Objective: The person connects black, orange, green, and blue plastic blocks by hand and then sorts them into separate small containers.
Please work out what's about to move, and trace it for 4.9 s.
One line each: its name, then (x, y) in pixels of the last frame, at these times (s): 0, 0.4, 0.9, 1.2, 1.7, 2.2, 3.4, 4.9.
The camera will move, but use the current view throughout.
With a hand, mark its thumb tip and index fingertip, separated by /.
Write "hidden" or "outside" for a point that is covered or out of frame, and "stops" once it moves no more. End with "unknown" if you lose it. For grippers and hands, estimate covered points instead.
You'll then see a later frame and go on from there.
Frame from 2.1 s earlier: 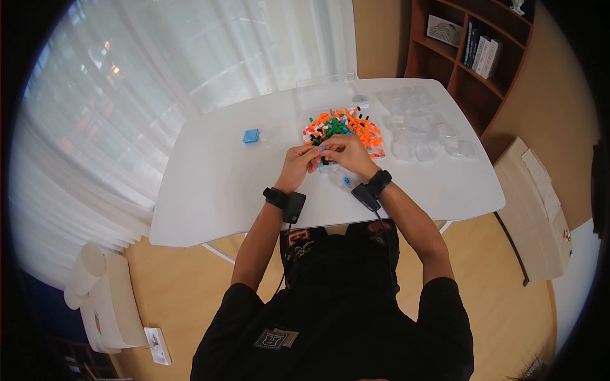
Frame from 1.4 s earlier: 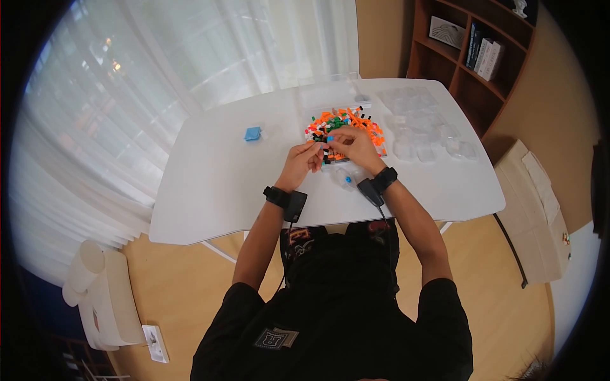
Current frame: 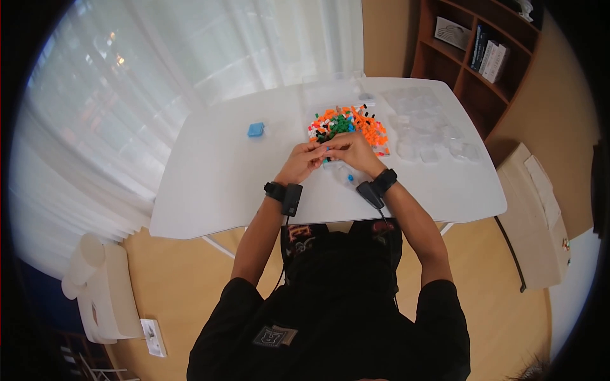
small blue block piece: (351, 177) (351, 177) (351, 177) (351, 177) (351, 177) (358, 175) hidden (330, 181)
left hand: (322, 146)/(327, 151) (322, 146)/(327, 150) (296, 132)/(305, 135) (316, 142)/(318, 153) (347, 170)/(346, 166) (353, 183)/(356, 174) (339, 144)/(338, 139) (322, 132)/(326, 129)
right hand: (326, 153)/(324, 147) (328, 151)/(325, 145) (360, 124)/(357, 113) (364, 120)/(360, 114) (358, 119)/(363, 125) (358, 119)/(361, 125) (348, 129)/(349, 131) (335, 154)/(335, 150)

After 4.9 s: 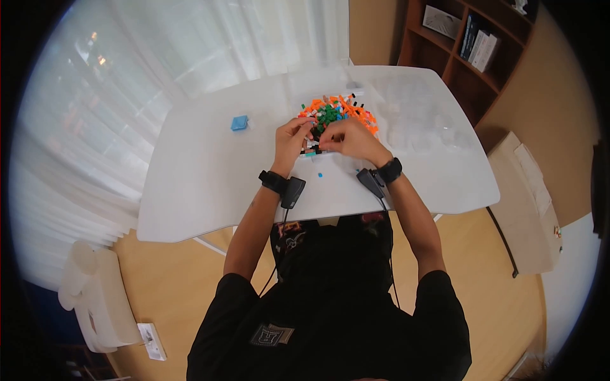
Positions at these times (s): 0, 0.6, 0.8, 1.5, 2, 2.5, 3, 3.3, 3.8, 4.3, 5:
small blue block piece: (320, 175) hidden hidden hidden (316, 128) stops
right hand: (325, 147)/(325, 143) (317, 149)/(316, 146) (322, 134)/(321, 131) (319, 156)/(315, 154) (322, 126)/(319, 124) stops

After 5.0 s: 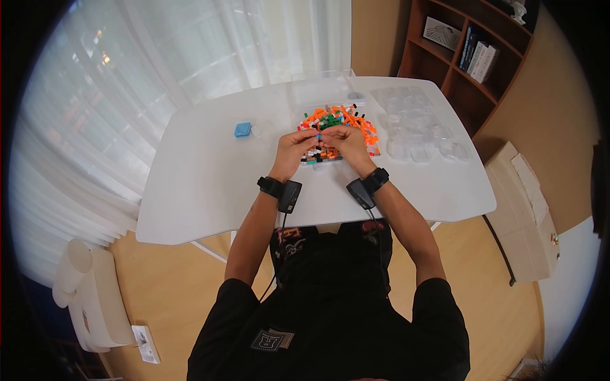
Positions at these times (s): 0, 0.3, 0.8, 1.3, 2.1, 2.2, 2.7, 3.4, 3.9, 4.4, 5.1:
small clear plastic container: (243, 130) (243, 130) (243, 130) (243, 130) (243, 130) (243, 130) (243, 130) (245, 130) (246, 129) (240, 121) (266, 126)
slab of joined blue blocks: (243, 130) (243, 130) (243, 130) (243, 130) (243, 130) (243, 130) (243, 130) (245, 129) (246, 129) (239, 121) (265, 126)
small blue block piece: (319, 137) (318, 138) (320, 138) (320, 137) (340, 162) (343, 165) (355, 180) hidden hidden hidden hidden
left hand: (314, 140)/(317, 134) (314, 139)/(318, 134) (315, 141)/(318, 135) (316, 141)/(319, 135) (308, 134)/(312, 126) (306, 133)/(309, 125) (301, 130)/(306, 128) (257, 115)/(261, 113) (250, 133)/(242, 122) (253, 119)/(236, 113) (275, 123)/(270, 117)
right hand: (324, 137)/(322, 133) (324, 137)/(322, 133) (323, 138)/(323, 135) (324, 137)/(323, 135) (334, 126)/(332, 120) (345, 120)/(343, 116) (364, 178)/(354, 176) (356, 187)/(356, 180) (341, 124)/(339, 121) (349, 115)/(343, 116) (353, 110)/(344, 119)

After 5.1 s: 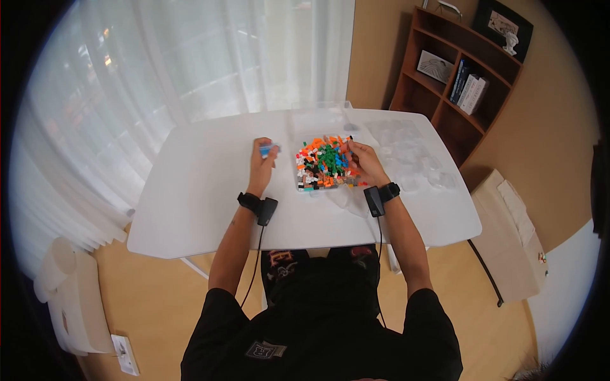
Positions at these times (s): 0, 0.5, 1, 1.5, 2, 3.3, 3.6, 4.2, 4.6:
small clear plastic container: (269, 150) (290, 156) (287, 158) stops
slab of joined blue blocks: (268, 150) (290, 156) (287, 158) stops
small teal block: hidden hidden hidden hidden hidden (311, 186) (311, 171) stops
left hand: (277, 149)/(273, 143) (299, 162)/(290, 147) (295, 162)/(285, 148) (286, 166)/(282, 155) (300, 187)/(300, 184) (308, 189)/(309, 184) (308, 175)/(308, 170) stops
right hand: (350, 141)/(341, 149) (350, 151)/(343, 153) (349, 169)/(345, 173) (327, 167)/(325, 170) (322, 171)/(321, 170) (322, 170)/(322, 167) (319, 173)/(318, 170) (317, 174)/(317, 172) (320, 170)/(319, 169)

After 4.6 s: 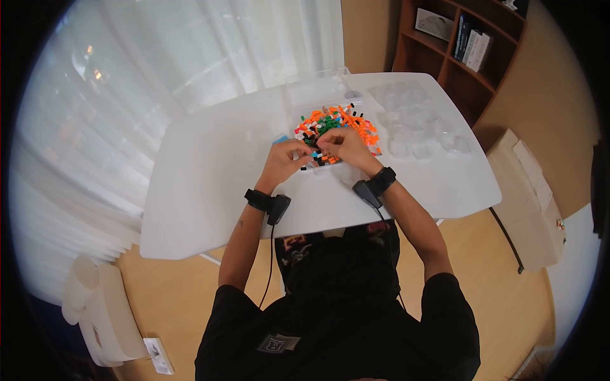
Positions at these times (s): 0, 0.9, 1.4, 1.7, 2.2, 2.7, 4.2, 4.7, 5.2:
small clear plastic container: (281, 140) (281, 140) (281, 140) (281, 140) (283, 143) (293, 133) (304, 124) (322, 118) (268, 127)
slab of joined blue blocks: (281, 140) (281, 140) (281, 140) (281, 140) (283, 143) (293, 133) (305, 126) (329, 123) (332, 123)
left hand: (310, 157)/(309, 151) (312, 166)/(313, 160) (302, 181)/(293, 177) (301, 173)/(297, 171) (284, 147)/(281, 131) (294, 140)/(290, 121) (313, 137)/(299, 106) (323, 131)/(319, 100) (276, 135)/(259, 118)
right hand: (321, 146)/(320, 145) (324, 139)/(324, 141) (335, 173)/(334, 169) (335, 172)/(331, 172) (332, 118)/(332, 115) (310, 141)/(308, 132) (315, 120)/(307, 122) (339, 107)/(322, 111) (327, 113)/(320, 120)

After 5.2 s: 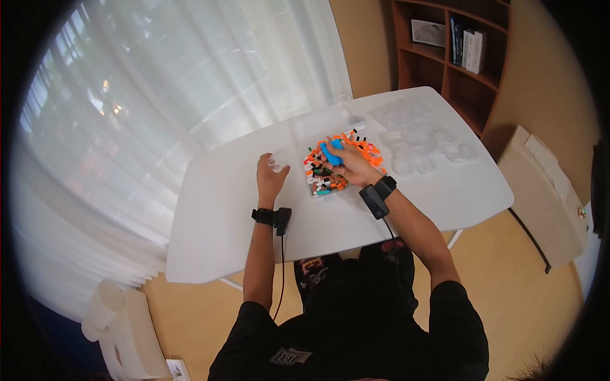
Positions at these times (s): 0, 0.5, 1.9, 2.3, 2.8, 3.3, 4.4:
slab of joined blue blocks: (333, 151) (330, 148) (311, 163) (307, 166) (311, 167) (307, 168) (301, 168)
left hand: (287, 167)/(269, 152) (278, 161)/(275, 154) (317, 167)/(320, 172) (316, 166)/(320, 171) (318, 167)/(320, 175) (316, 165)/(318, 174) (311, 163)/(312, 173)
right hand: (328, 143)/(323, 150) (324, 145)/(320, 148) (316, 157)/(312, 149) (316, 160)/(314, 156) (321, 157)/(319, 160) (319, 162)/(317, 161) (317, 168)/(315, 162)

